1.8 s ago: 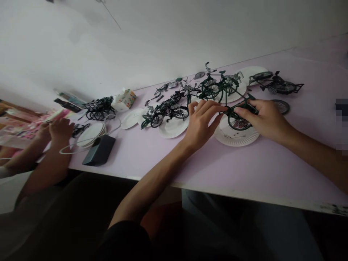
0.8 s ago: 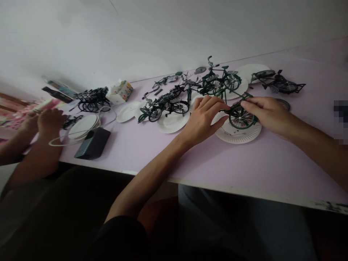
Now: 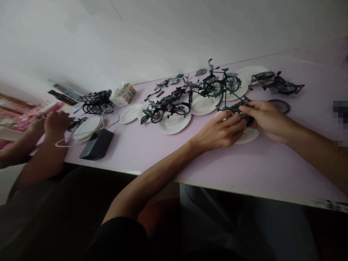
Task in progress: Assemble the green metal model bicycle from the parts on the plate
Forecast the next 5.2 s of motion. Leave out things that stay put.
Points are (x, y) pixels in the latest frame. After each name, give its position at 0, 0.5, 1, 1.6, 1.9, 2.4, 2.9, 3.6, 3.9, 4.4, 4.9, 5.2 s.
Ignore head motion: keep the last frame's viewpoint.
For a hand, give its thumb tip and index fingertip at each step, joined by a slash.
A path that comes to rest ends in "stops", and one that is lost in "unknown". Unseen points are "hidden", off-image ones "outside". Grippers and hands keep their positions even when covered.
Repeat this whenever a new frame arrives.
green metal model bicycle: (238, 107) (237, 106) (246, 100) (258, 100) (272, 88) (273, 96) (267, 105) (255, 119) (254, 121) (254, 127) (252, 132) (249, 139)
tiny dark handlebar grip: hidden hidden (228, 109) (227, 110) (226, 111) (227, 110) (234, 112) (234, 112) (233, 112) (233, 113) hidden hidden
left hand: (240, 130)/(240, 129) (236, 127)/(236, 130) (222, 112)/(227, 113) (226, 111)/(226, 111) (225, 110)/(225, 111) (227, 110)/(228, 106) (236, 114)/(233, 113) (243, 117)/(233, 107) (242, 119)/(240, 104) (243, 124)/(243, 112) (239, 118)/(243, 113) (237, 117)/(242, 111)
right hand: (236, 108)/(237, 111) (237, 107)/(237, 110) (245, 97)/(245, 101) (259, 85)/(260, 89) (281, 61)/(281, 69) (275, 69)/(279, 53) (261, 87)/(254, 73) (240, 105)/(243, 100) (238, 102)/(240, 103) (240, 107)/(239, 112) (238, 109)/(237, 111) (237, 112)/(238, 112)

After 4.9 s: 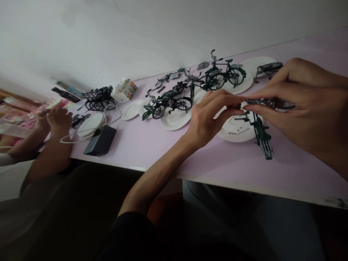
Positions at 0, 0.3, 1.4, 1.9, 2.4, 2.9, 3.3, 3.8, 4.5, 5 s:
green metal model bicycle: (259, 126) (256, 134) (255, 137) (255, 135) (254, 138) (256, 131) (256, 126) (255, 125) (269, 137) (274, 130)
tiny dark handlebar grip: hidden hidden hidden (241, 110) (243, 109) (245, 107) (245, 102) (242, 103) (256, 98) (251, 96)
left hand: (245, 112)/(250, 105) (243, 111)/(248, 104) (238, 114)/(249, 115) (238, 110)/(244, 105) (234, 112)/(242, 109) (236, 111)/(239, 101) (249, 116)/(245, 96) (247, 111)/(246, 94) (247, 119)/(249, 95) (250, 116)/(245, 117)
right hand: (245, 101)/(243, 104) (243, 104)/(244, 105) (245, 111)/(241, 106) (244, 109)/(243, 106) (242, 112)/(242, 108) (248, 105)/(247, 101) (251, 99)/(249, 98) (247, 101)/(248, 98) (252, 98)/(252, 93) (258, 87)/(250, 92)

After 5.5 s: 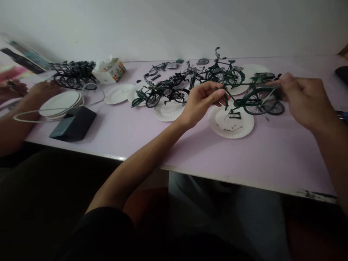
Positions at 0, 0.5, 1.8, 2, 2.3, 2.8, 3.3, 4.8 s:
green metal model bicycle: (247, 94) (234, 87) (240, 105) (242, 103) (248, 92) (248, 86) (256, 80) (263, 78)
spoked model bicycle front wheel: (275, 108) (274, 106) (247, 115) (249, 111) (250, 105) (240, 101) (233, 95) (216, 88)
tiny dark handlebar grip: hidden hidden hidden hidden (249, 69) (250, 56) (262, 46) (275, 41)
left hand: (226, 89)/(223, 92) (222, 88)/(218, 89) (229, 91)/(223, 93) (231, 92)/(224, 89) (244, 109)/(236, 95) (235, 99)/(227, 100) (231, 91)/(222, 96) (212, 83)/(209, 87)

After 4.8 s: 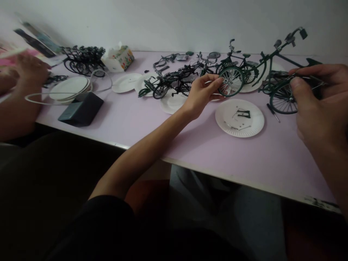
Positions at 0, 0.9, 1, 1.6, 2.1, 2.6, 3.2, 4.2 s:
green metal model bicycle: (283, 75) (258, 97) (252, 107) (254, 145) (249, 153) (249, 154) (249, 155) (249, 160)
spoked model bicycle front wheel: (231, 81) (228, 89) (229, 92) (238, 120) (240, 124) (239, 125) (240, 125) (244, 129)
tiny dark handlebar grip: (303, 33) hidden hidden (281, 128) (278, 142) (278, 143) (278, 143) (286, 151)
left hand: (224, 77)/(221, 82) (233, 83)/(227, 86) (235, 86)/(230, 88) (247, 118)/(243, 115) (245, 119)/(245, 121) (244, 121)/(246, 123) (245, 121)/(245, 124) (249, 129)/(252, 121)
right hand: (291, 84)/(293, 72) (272, 87)/(280, 91) (275, 82)/(283, 90) (254, 117)/(252, 134) (248, 139)/(247, 144) (248, 140)/(246, 143) (247, 137)/(246, 144) (246, 137)/(248, 141)

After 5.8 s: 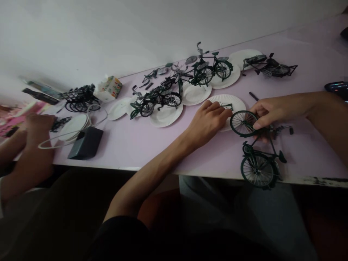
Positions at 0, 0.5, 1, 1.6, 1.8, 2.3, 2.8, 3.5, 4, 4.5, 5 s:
green metal model bicycle: (261, 151) (253, 142) (257, 147) (256, 147) (256, 147) (257, 147) (257, 146) (259, 146) (262, 147) stops
spoked model bicycle front wheel: (244, 123) (243, 112) (245, 120) (244, 118) (244, 118) (243, 118) (243, 118) (243, 118) (244, 118) (243, 124) (241, 125)
tiny dark handlebar grip: (291, 130) (284, 125) (289, 128) (290, 127) (290, 128) (290, 126) (290, 126) (290, 126) (291, 125) (288, 126) (285, 125)
thin silver metal rod: hidden (225, 107) (236, 124) hidden hidden hidden hidden hidden hidden (247, 126) (243, 131)
left hand: (225, 118)/(227, 118) (226, 108)/(225, 107) (238, 125)/(238, 126) (242, 136)/(243, 135) (241, 136)/(243, 136) (240, 135)/(242, 136) (240, 134)/(242, 135) (241, 137)/(243, 139) (240, 132)/(243, 133) (239, 126)/(241, 124) (237, 126)/(247, 121)
right hand: (251, 134)/(253, 134) (248, 121)/(247, 126) (248, 126)/(246, 129) (244, 124)/(244, 128) (244, 123)/(244, 128) (245, 123)/(243, 127) (244, 122)/(243, 127) (245, 122)/(243, 127) (247, 124)/(244, 128) (246, 128)/(242, 132) (247, 130)/(243, 133)

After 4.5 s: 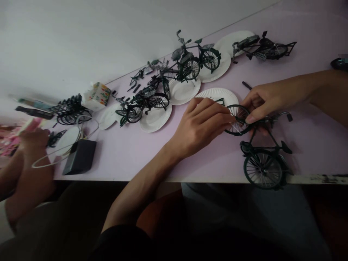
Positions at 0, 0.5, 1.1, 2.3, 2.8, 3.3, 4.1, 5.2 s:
green metal model bicycle: (262, 145) (263, 145) (262, 142) (264, 142) (263, 142) (261, 141) (263, 140) (253, 135)
spoked model bicycle front wheel: (238, 120) (235, 122) (233, 118) (235, 119) (235, 119) (234, 119) (236, 118) (230, 108)
tiny dark handlebar grip: (289, 117) (286, 117) (286, 114) (287, 113) (286, 112) (284, 112) (284, 112) (279, 111)
thin silver metal rod: (240, 123) (237, 130) (237, 126) (240, 126) (240, 126) (237, 125) hidden (234, 115)
left hand: (231, 124)/(233, 122) (230, 124)/(239, 118) (201, 111)/(202, 109) (226, 120)/(229, 121) (231, 119)/(232, 120) (224, 116)/(230, 118) (230, 123)/(230, 131) (221, 103)/(219, 106)
right hand: (241, 125)/(238, 128) (241, 127)/(238, 129) (241, 122)/(241, 127) (240, 122)/(243, 126) (239, 123)/(241, 126) (238, 122)/(241, 125) (237, 122)/(241, 124) (235, 114)/(235, 119)

